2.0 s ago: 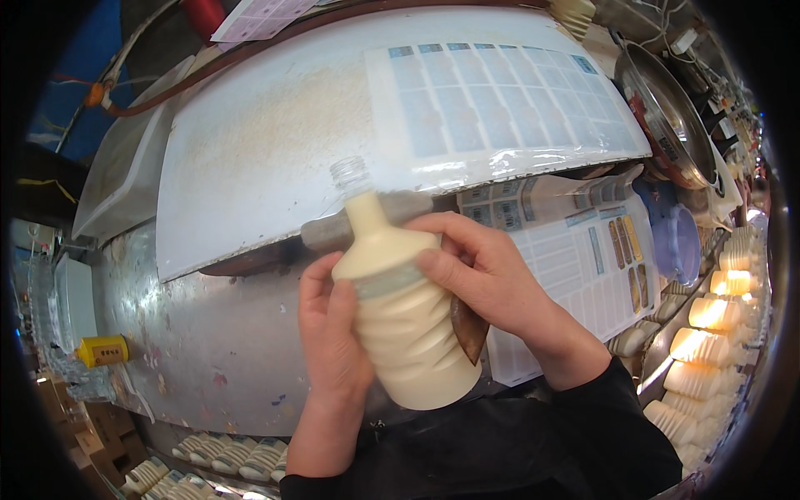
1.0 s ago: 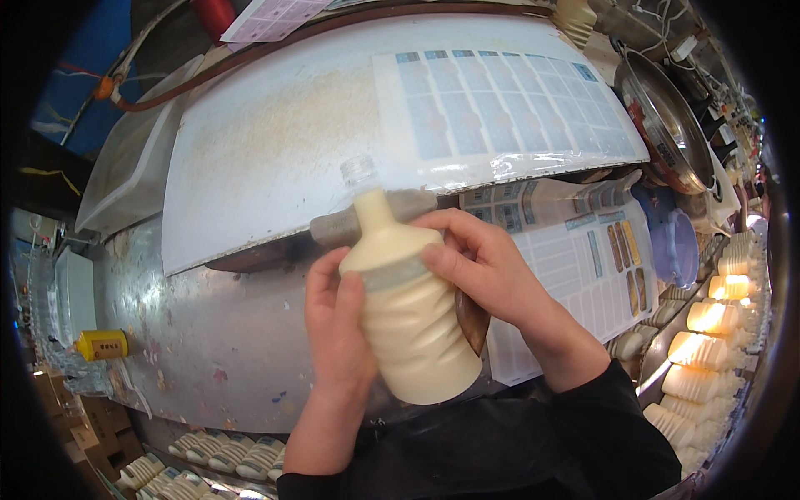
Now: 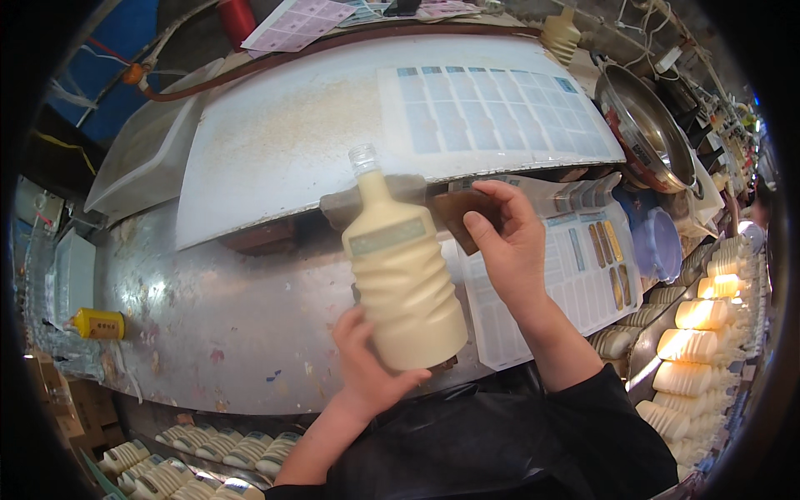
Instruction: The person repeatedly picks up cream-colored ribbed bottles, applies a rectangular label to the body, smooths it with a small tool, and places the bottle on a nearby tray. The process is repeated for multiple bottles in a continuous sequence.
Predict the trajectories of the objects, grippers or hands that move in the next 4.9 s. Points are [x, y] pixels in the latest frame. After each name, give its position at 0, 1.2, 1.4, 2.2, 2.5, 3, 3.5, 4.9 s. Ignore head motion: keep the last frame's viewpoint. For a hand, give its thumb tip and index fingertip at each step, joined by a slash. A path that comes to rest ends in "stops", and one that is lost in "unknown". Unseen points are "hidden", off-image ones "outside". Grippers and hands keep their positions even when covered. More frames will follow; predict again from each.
cream ribbed bottle: [400, 275] [404, 274] [401, 290] [397, 276] [397, 279] [400, 278] [400, 295] [400, 275]
brown flat scraper: [462, 215] [422, 190] [338, 183] [426, 188] [410, 191] [416, 189] [356, 173] [429, 177]
left hand: [422, 359]/[371, 319] [416, 353]/[404, 328] [417, 355]/[404, 327] [350, 235]/[349, 223] [338, 238]/[354, 226] [325, 241]/[369, 225] [333, 242]/[372, 224] [413, 303]/[346, 242]
right hand: [468, 217]/[473, 185] [433, 178]/[437, 143] [366, 197]/[353, 156] [439, 191]/[440, 157] [429, 190]/[430, 153] [433, 189]/[431, 153] [366, 217]/[365, 167] [441, 177]/[437, 147]

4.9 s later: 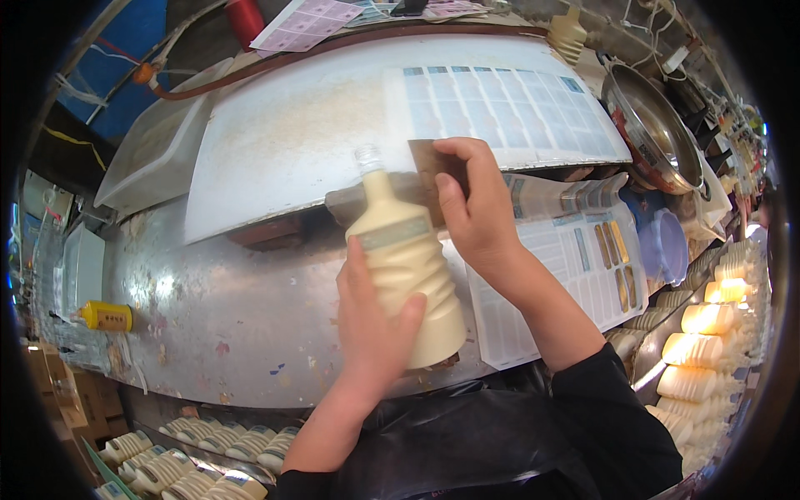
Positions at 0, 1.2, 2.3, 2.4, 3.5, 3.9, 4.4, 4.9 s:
brown flat scraper: [432, 175] [434, 188] [545, 288] [546, 283] [527, 345] [517, 367] [523, 268] hidden
blue barcode label: hidden hidden hidden hidden hidden hidden [512, 204] [487, 279]
blue label with gold seal: hidden hidden [565, 234] [565, 229] [528, 306] [531, 298] [525, 302] [525, 302]
left hand: [416, 299]/[350, 238] [410, 284]/[342, 231] [402, 335]/[345, 280] [402, 335]/[346, 280] [410, 336]/[356, 288] [413, 341]/[359, 290] [411, 345]/[354, 294] [416, 347]/[357, 296]
right hand: [445, 174]/[440, 145] [446, 190]/[442, 159] [553, 243]/[552, 236] [557, 239]/[558, 230] [512, 347]/[512, 328] [511, 330]/[512, 312] [523, 237]/[516, 216] [499, 310]/[496, 293]

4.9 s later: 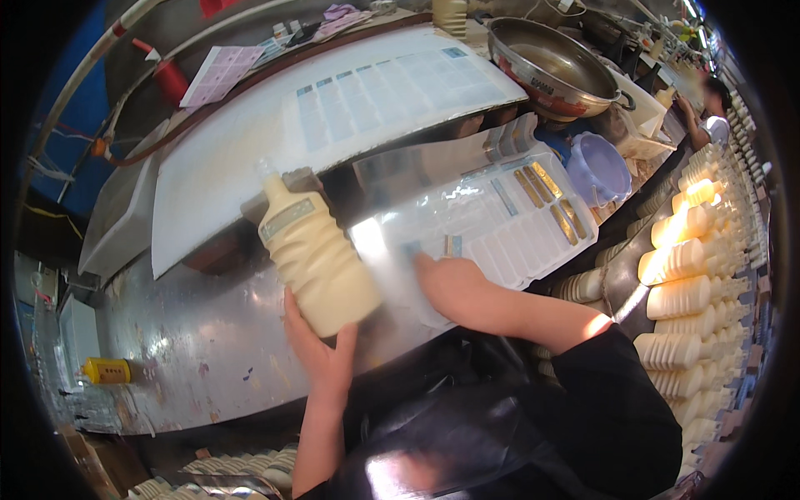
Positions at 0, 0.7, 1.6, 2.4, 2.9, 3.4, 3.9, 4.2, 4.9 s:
blue barcode label: [412, 251] [434, 308] [339, 301] [348, 307] stops
left hand: [351, 324]/[287, 289] [350, 314]/[289, 286] [325, 295]/[296, 279] [335, 313]/[295, 287] [335, 315]/[295, 288] [336, 313]/[295, 287] [331, 313]/[294, 286] [334, 312]/[294, 286] [339, 313]/[295, 286]
right hand: [433, 276]/[426, 262] [455, 335]/[445, 314] [371, 331]/[352, 320] [360, 299]/[372, 259] stops

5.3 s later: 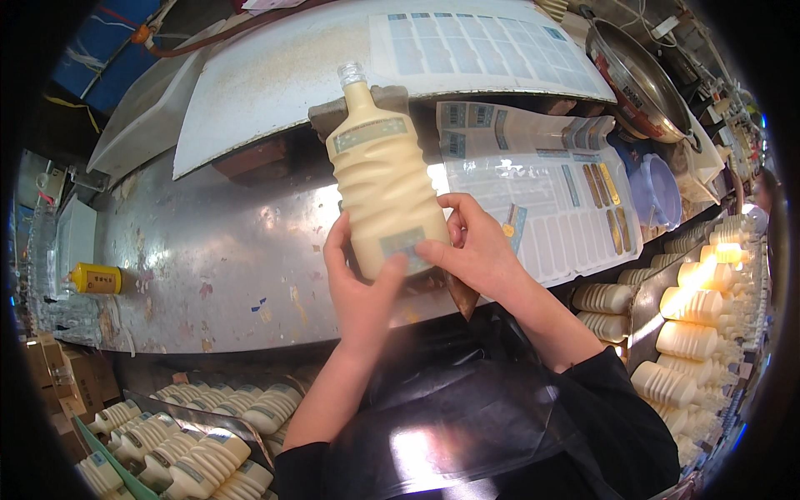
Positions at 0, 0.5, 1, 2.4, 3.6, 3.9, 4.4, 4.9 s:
cream ribbed bottle: [385, 182] [383, 182] [383, 182] [388, 178] [388, 192] [391, 189] [369, 228] outside
brown flat scraper: [464, 295] [446, 215] [387, 292] hidden [420, 141] [428, 137] [422, 181] [386, 129]
blue barcode label: [405, 250] [405, 250] [405, 246] [409, 241] [410, 263] [412, 261] [425, 300] [244, 433]
left hand: [398, 256]/[347, 217] [408, 263]/[348, 215] [352, 249]/[340, 218] [327, 232]/[348, 215] [338, 152]/[334, 146] [329, 137]/[348, 131] [347, 155]/[342, 148] unknown
right hand: [419, 248]/[437, 208] [446, 220]/[445, 192] [427, 281]/[414, 265] [389, 310]/[368, 293] [426, 119]/[434, 109] [433, 120]/[430, 103] [426, 173]/[413, 152] [388, 101]/[367, 90]

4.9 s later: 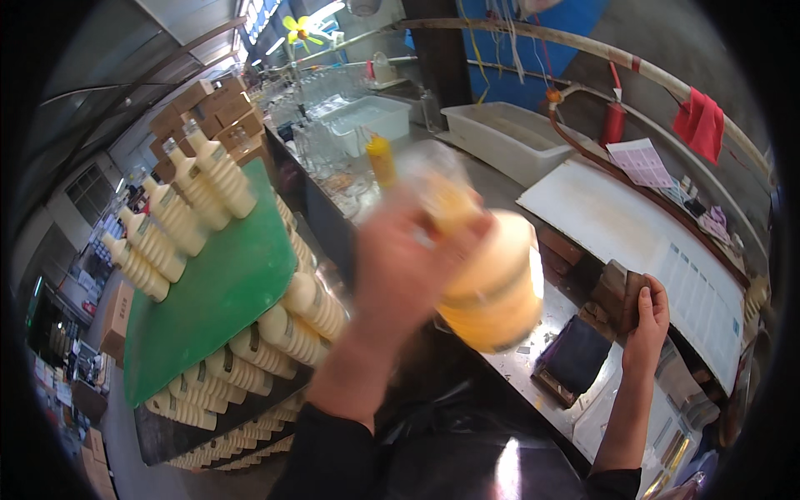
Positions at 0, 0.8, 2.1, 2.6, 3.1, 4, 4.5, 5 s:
cream ribbed bottle: [481, 265] [205, 207] hidden hidden hidden hidden hidden hidden
brown flat scraper: [634, 300] [640, 285] [636, 475] hidden hidden [600, 402] [603, 462] [614, 475]
blue barcode label: [430, 331] [239, 231] hidden hidden hidden hidden hidden hidden
cream ribbed bottle: hidden hidden hidden hidden hidden [608, 334] [585, 326] [584, 320]
left hand: [481, 218]/[464, 198] [181, 151]/[162, 168] unknown
right hand: [646, 288]/[642, 274] [648, 274]/[643, 265] [670, 448]/[666, 454] unknown

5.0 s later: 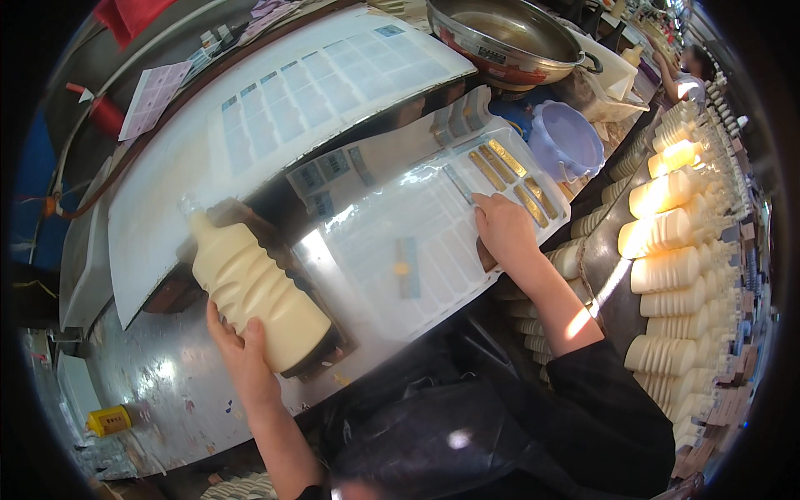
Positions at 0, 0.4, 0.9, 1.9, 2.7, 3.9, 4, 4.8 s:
brown flat scraper: [485, 255] [476, 268] [508, 300] hidden hidden [310, 278] [310, 278] [321, 265]
cream ribbed bottle: [258, 291] [256, 287] [261, 286] [253, 298] [252, 289] [247, 289] [246, 290] [237, 293]
narrow blue-grey strip label: [460, 185] [445, 228] [468, 243] [205, 272] [229, 260] [236, 261] [236, 261] [241, 255]
left hand: [253, 317]/[216, 294] [251, 312]/[218, 292] [257, 307]/[219, 289] [238, 297]/[209, 270] [223, 272]/[213, 259] [212, 274]/[220, 256] [214, 273]/[220, 256] [214, 285]/[221, 263]
right hand: [478, 222]/[475, 208] [466, 231]/[451, 216] [491, 274]/[487, 245] [255, 257]/[228, 257] [283, 232]/[259, 229] [250, 245]/[261, 222] [251, 245]/[261, 223] [264, 221]/[267, 215]

